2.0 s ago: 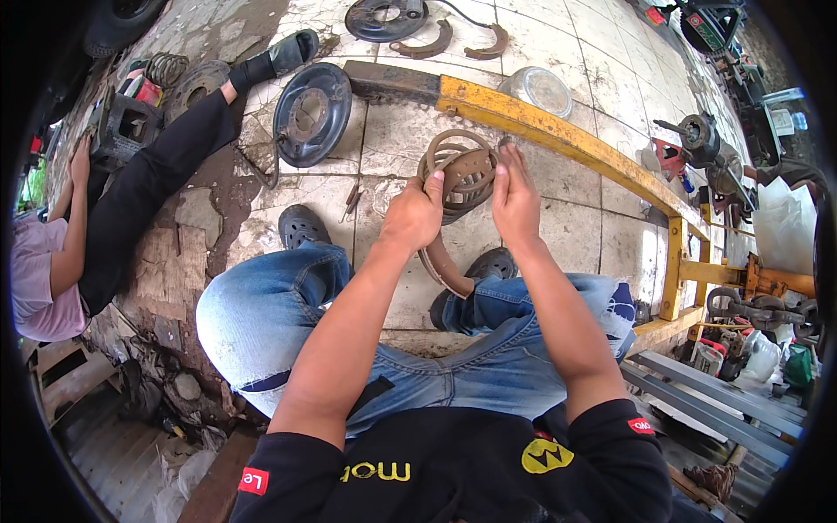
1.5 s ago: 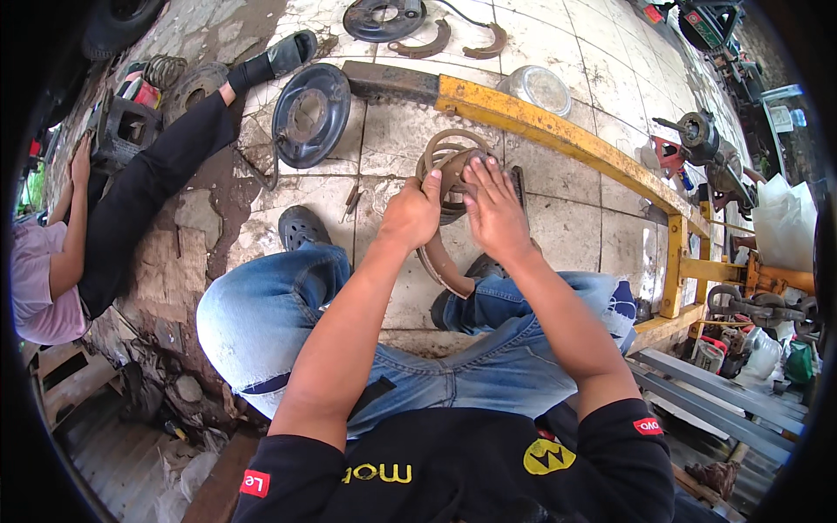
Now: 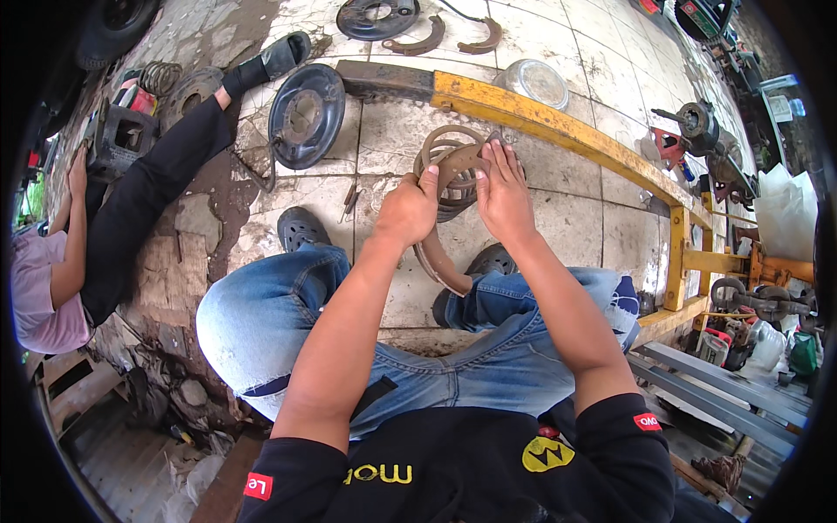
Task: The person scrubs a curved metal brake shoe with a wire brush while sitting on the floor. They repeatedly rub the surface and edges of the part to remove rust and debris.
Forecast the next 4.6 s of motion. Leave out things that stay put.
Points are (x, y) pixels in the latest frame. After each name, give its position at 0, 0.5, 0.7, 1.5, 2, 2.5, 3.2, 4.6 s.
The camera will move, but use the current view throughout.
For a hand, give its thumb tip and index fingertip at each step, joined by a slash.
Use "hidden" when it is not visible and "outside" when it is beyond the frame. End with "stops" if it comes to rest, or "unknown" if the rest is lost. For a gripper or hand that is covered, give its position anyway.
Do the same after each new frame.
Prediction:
small gray sanding disc: (497, 140) (488, 146) (489, 143) (479, 150) (508, 143) (473, 156) (492, 134) (492, 153)
right hand: (475, 179)/(480, 150) (471, 186)/(474, 155) (469, 185)/(471, 153) (472, 183)/(475, 153) (495, 167)/(500, 141) (461, 192)/(463, 164) (479, 168)/(485, 142) (477, 193)/(479, 163)

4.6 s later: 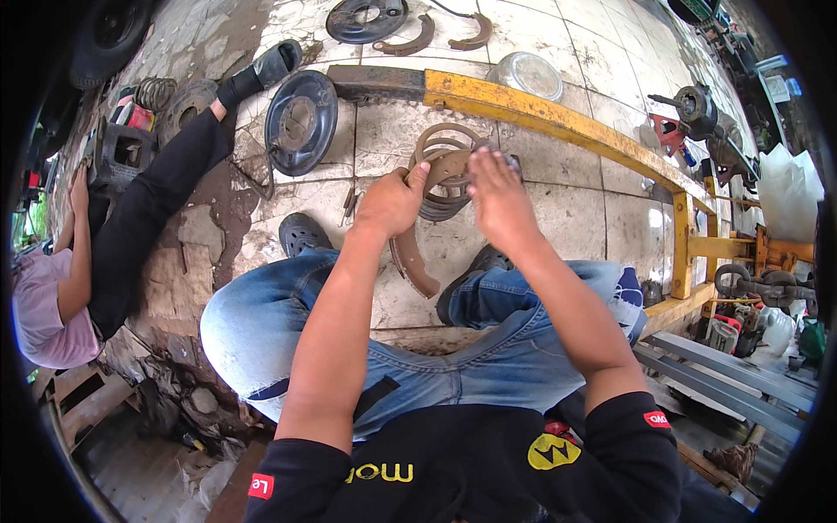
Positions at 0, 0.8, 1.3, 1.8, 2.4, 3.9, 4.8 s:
small gray sanding disc: (484, 149) (478, 154) (485, 146) (472, 166) (468, 163) (482, 151) (495, 141)
right hand: (471, 190)/(472, 160) (459, 200)/(458, 167) (472, 186)/(472, 150) (453, 204)/(450, 174) (454, 203)/(452, 175) (468, 183)/(471, 156) (476, 172)/(481, 149)

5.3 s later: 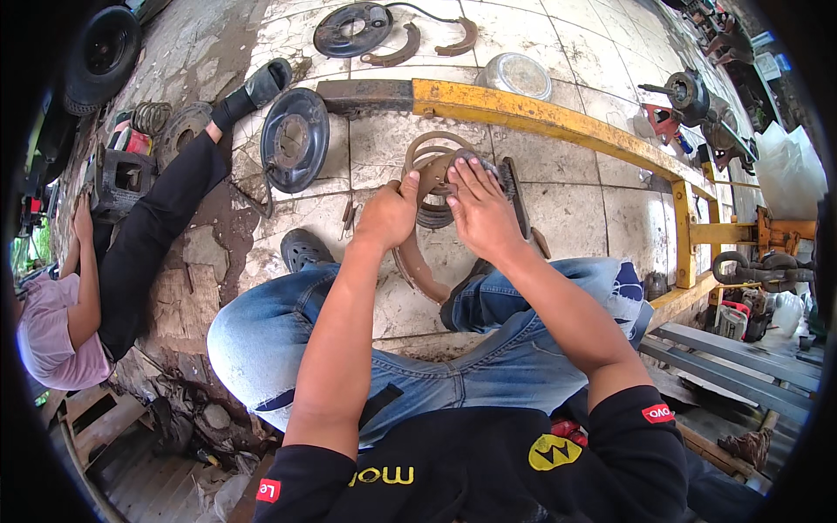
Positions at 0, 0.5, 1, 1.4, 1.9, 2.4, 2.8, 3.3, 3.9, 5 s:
small gray sanding disc: (466, 160) (472, 153) (462, 161) (472, 159) (505, 146) (481, 147) (506, 150) (463, 162) (459, 165) (503, 145)
right hand: (452, 199)/(454, 172) (461, 189)/(464, 162) (462, 186)/(462, 156) (474, 182)/(473, 157) (495, 160)/(495, 142) (478, 176)/(478, 155) (499, 172)/(499, 154) (465, 191)/(461, 167) (462, 195)/(456, 170) (497, 168)/(497, 151)

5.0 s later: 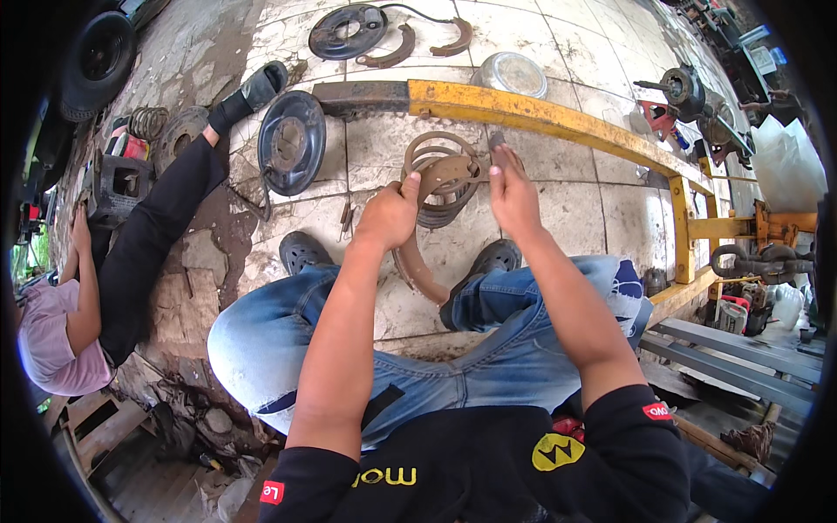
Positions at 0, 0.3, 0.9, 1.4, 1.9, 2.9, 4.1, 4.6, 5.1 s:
small gray sanding disc: (498, 144) (501, 142) (502, 132) (486, 137) (499, 144) (490, 142) (476, 148) (473, 136) (457, 138)
right hand: (494, 167)/(493, 150) (488, 168)/(490, 150) (504, 154)/(503, 136) (483, 159)/(481, 137) (492, 169)/(490, 151) (488, 165)/(484, 149) (477, 175)/(475, 153) (472, 173)/(468, 146) (454, 161)/(457, 142)

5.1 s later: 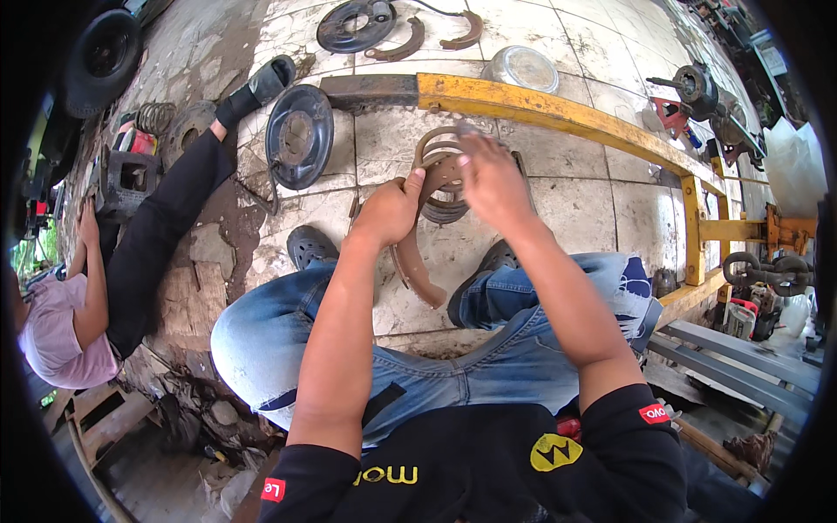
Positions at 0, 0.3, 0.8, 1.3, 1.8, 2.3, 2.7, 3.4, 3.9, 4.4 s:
small gray sanding disc: (467, 133) (450, 134) (452, 140) (457, 139) (454, 135) (490, 133) (495, 129) (479, 132) (502, 143) (466, 164)
right hand: (464, 157)/(468, 138) (450, 168)/(450, 145) (452, 170)/(452, 149) (457, 173)/(460, 150) (455, 166)/(456, 142) (488, 143)/(488, 131) (489, 150)/(490, 135) (480, 165)/(483, 137) (495, 157)/(498, 142) (485, 189)/(480, 158)

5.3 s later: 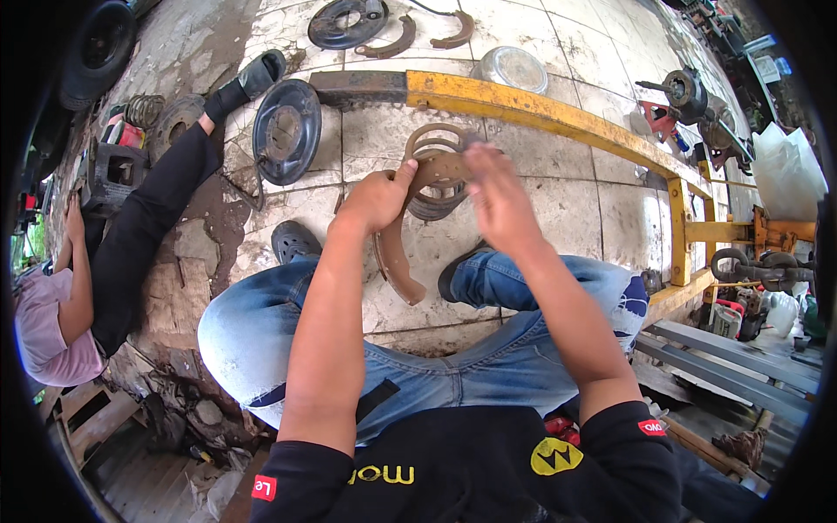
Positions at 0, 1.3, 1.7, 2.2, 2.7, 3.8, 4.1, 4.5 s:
rusty curved brake shoe: (417, 177) (408, 182) stops
small gray sanding disc: (475, 145) (497, 146) (447, 169) (458, 148) (456, 156) (484, 151) (446, 164) (474, 157)
left hand: (412, 159)/(395, 186) (414, 159)/(390, 193) (412, 165)/(391, 186) (402, 167)/(402, 176) (401, 180)/(403, 191) (392, 169)/(390, 188) stops
right hand: (475, 186)/(472, 159) (487, 184)/(483, 158) (457, 200)/(450, 175) (466, 184)/(462, 158) (457, 187)/(455, 161) (473, 179)/(476, 154) (441, 203)/(436, 174) (458, 186)/(467, 158)

